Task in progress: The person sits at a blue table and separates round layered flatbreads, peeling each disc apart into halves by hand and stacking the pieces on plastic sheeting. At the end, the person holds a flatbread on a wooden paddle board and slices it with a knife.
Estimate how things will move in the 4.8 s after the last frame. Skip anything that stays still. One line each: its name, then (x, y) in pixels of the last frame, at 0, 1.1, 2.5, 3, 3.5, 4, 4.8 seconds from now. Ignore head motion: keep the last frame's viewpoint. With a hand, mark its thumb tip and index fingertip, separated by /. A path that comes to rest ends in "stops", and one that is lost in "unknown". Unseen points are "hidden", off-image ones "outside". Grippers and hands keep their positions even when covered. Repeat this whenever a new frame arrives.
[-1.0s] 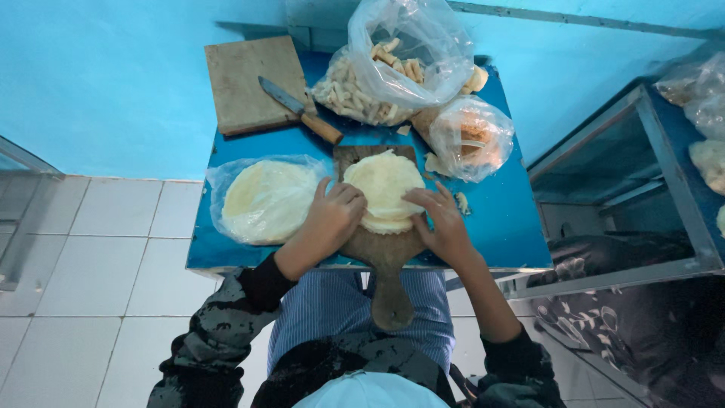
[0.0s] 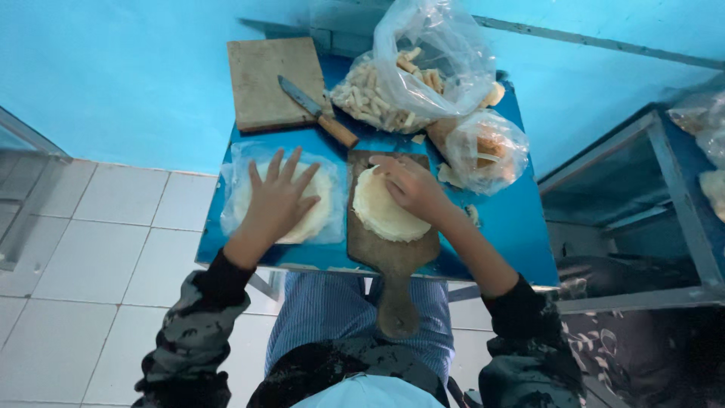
wooden-handled knife: (318, 112) (318, 112) (430, 188) (404, 203) (401, 201) (398, 200) (398, 189)
round layered flatbread: (392, 205) (396, 198) (387, 189) (389, 188) (388, 186) (387, 185) (385, 181)
left hand: (316, 200)/(316, 164) (371, 172)/(372, 166) (377, 188)/(376, 158) (380, 206)/(375, 162) (378, 203)/(375, 160) stops
right hand: (387, 182)/(375, 162) (419, 175)/(414, 150) (432, 211)/(443, 181) (405, 229)/(411, 192) (401, 225)/(408, 190) (397, 227)/(403, 190) (398, 207)/(399, 171)

